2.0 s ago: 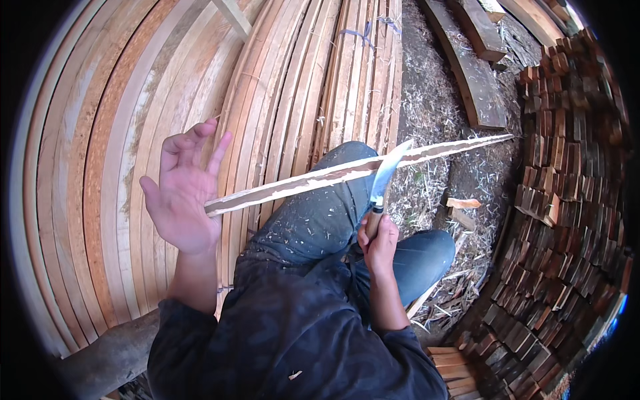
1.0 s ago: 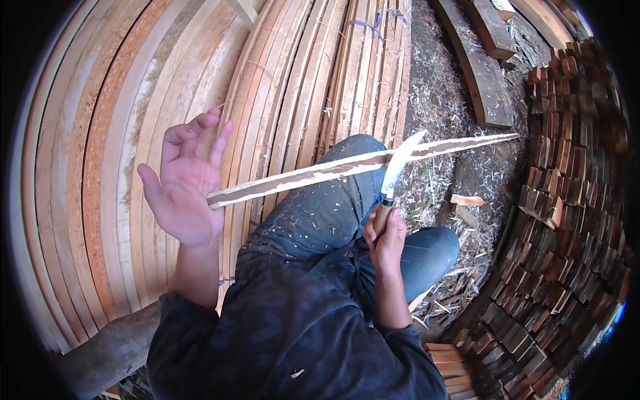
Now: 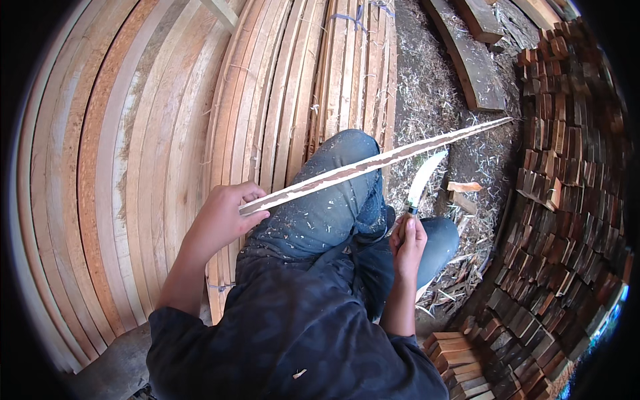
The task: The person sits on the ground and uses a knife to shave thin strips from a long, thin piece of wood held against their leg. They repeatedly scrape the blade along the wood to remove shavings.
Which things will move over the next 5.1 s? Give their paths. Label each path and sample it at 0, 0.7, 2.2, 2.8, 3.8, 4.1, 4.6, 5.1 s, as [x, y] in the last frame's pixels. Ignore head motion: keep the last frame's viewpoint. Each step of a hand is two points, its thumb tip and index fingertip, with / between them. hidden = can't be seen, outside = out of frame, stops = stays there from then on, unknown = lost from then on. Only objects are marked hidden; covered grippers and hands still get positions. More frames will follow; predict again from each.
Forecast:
long thin wooden stick: [366, 165] [383, 156] [365, 148] [360, 148] [352, 156] [353, 153] [352, 155] [352, 159]
curved knife with wooden handle: [417, 192] [381, 184] [446, 156] [390, 162] [384, 172] [412, 157] [379, 175] [422, 165]
left hand: [268, 213]/[263, 200] [264, 209]/[249, 210] [215, 201]/[203, 182] [227, 197]/[208, 190] [224, 201]/[211, 198] [223, 198]/[212, 198] [227, 199]/[214, 197] [227, 207]/[214, 197]
right hand: [412, 217]/[398, 223] [379, 211]/[391, 204] [417, 186]/[426, 176] [397, 187]/[406, 172] [383, 198]/[393, 185] [385, 192]/[394, 179] [377, 201]/[385, 191] [399, 198]/[397, 190]

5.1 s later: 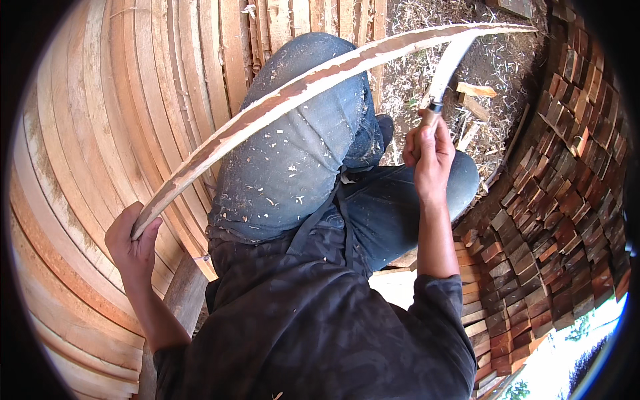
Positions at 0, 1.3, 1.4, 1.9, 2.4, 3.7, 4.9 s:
long thin wooden stick: [322, 77] [319, 73] [318, 72] [317, 69] [314, 71] [327, 67] [365, 67]
curved knife with wooden handle: [439, 86] [375, 95] [424, 82] [377, 92] [364, 97] [387, 86] [363, 89]
left hand: [159, 218]/[143, 210] [157, 214]/[141, 206] [156, 214]/[141, 205] [156, 210]/[143, 204] [157, 208]/[145, 202] [162, 202]/[149, 196] [166, 199]/[156, 195]
right hand: [401, 137]/[399, 120] [387, 135]/[383, 118] [396, 128]/[392, 112] [382, 136]/[379, 119] [381, 137]/[376, 119] [385, 135]/[378, 120] [370, 132]/[359, 127]

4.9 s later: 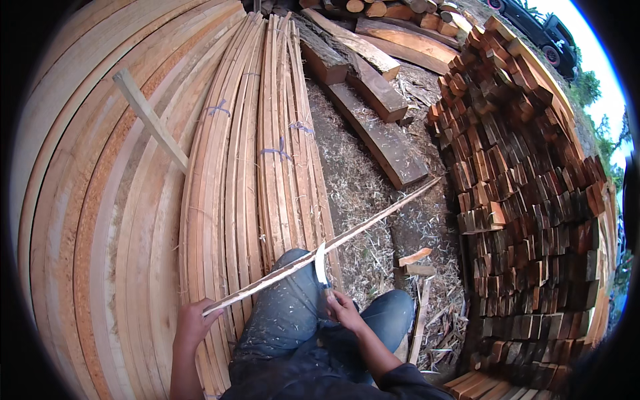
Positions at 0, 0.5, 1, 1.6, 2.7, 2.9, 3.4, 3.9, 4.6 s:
long thin wooden stick: [315, 255] [308, 260] [304, 261] [303, 263] [293, 266] [291, 267] [294, 265] [291, 267] [290, 271]
curved knife with wooden handle: [322, 274] [324, 271] [322, 271] [343, 262] [314, 282] [304, 287] [311, 281] [308, 282] [319, 291]
left hand: [223, 310]/[215, 309] [221, 311]/[213, 310] [222, 310]/[213, 309] [221, 311]/[214, 310] [214, 301]/[206, 297] [212, 300]/[204, 295] [211, 300]/[203, 295] [211, 300]/[202, 296] [212, 301]/[201, 300]
right hand: [331, 295]/[325, 295] [332, 293]/[327, 288] [332, 291]/[327, 287] [336, 288]/[331, 283] [328, 301]/[322, 297] [319, 307]/[314, 303] [328, 296]/[322, 292] [322, 301]/[316, 300] [330, 311]/[328, 305]

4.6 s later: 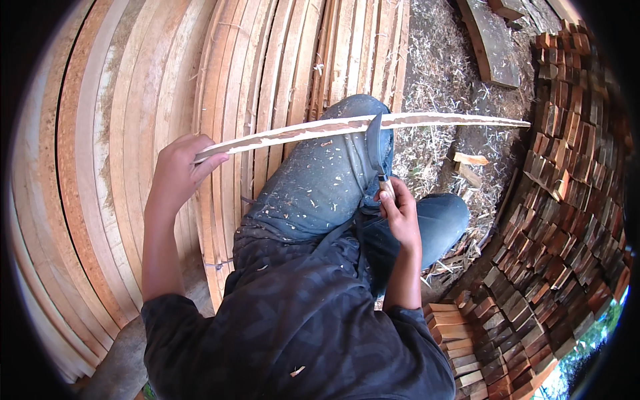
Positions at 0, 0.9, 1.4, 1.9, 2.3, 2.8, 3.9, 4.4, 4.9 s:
long thin wooden stick: [352, 125] [391, 128] [379, 132] [376, 134] [375, 137] [373, 139] [368, 142] stops
curved knife with wooden handle: [376, 161] [423, 154] [425, 145] [372, 157] [391, 161] [424, 159] [384, 162] [393, 161] [410, 162]
left hand: [224, 156]/[208, 154] [244, 159]/[209, 164] [243, 164]/[210, 167] [245, 167]/[214, 168] [248, 171]/[218, 173] [250, 167]/[219, 172] stops
right hand: [381, 193]/[381, 182] [411, 177]/[398, 172] [415, 167]/[400, 165] [391, 179]/[375, 177] [400, 182]/[388, 180] [412, 183]/[398, 178] [395, 184]/[379, 181] [399, 183]/[384, 179] [394, 185]/[379, 180]

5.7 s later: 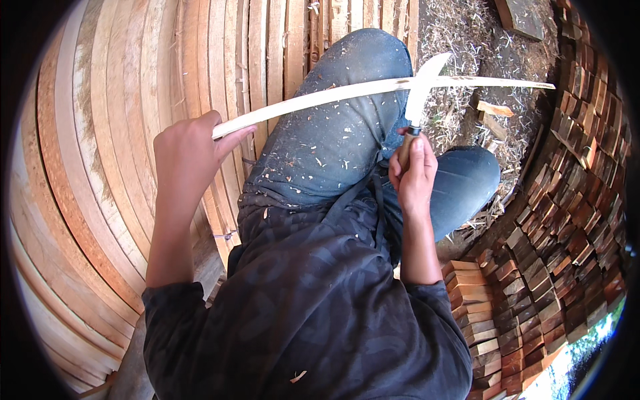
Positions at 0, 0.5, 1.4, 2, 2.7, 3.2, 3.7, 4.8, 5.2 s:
long thin wooden stick: [377, 87] [377, 87] [355, 91] [357, 93] [358, 95] [360, 96] [366, 93] [371, 88] [364, 84]
curved knife with wooden handle: [415, 107] [410, 105] [371, 117] [404, 115] [401, 114] [420, 112] [384, 116] [397, 112] [373, 109]
right hand: [415, 139]/[391, 135] [406, 135]/[384, 132] [382, 149]/[364, 148] [416, 144]/[387, 146] [400, 146]/[378, 140] [399, 143]/[376, 137] [397, 148]/[378, 141] [380, 152]/[366, 146] [387, 143]/[369, 142]

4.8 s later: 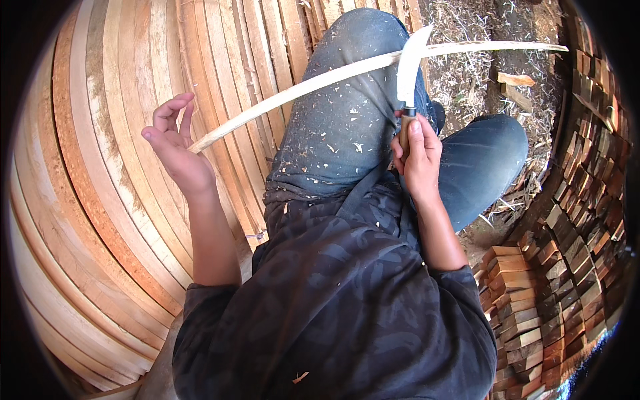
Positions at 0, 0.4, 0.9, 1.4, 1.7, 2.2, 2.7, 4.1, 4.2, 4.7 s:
long thin wooden stick: [370, 64] [362, 62] [367, 63] [364, 64] [362, 65] [359, 66] [354, 67] [347, 70] [344, 70] [342, 71]
curved knife with wooden handle: [406, 86] [380, 87] [397, 91] [384, 86] [377, 92] [371, 93] [371, 93] [346, 101] [368, 87] [344, 95]
left hand: [139, 133]/[183, 99] [136, 126]/[185, 96] [138, 122]/[188, 93] [138, 120]/[188, 92] [139, 120]/[188, 91] [138, 119]/[188, 89] [139, 118]/[189, 90] [136, 130]/[186, 93] stops
right hand: [395, 130]/[381, 126] [401, 120]/[384, 122] [419, 118]/[387, 122] [402, 118]/[381, 122] [408, 116]/[382, 121] [399, 118]/[378, 123] [397, 117]/[377, 123] [381, 124]/[363, 136] [385, 119]/[367, 129] [374, 123]/[355, 133]

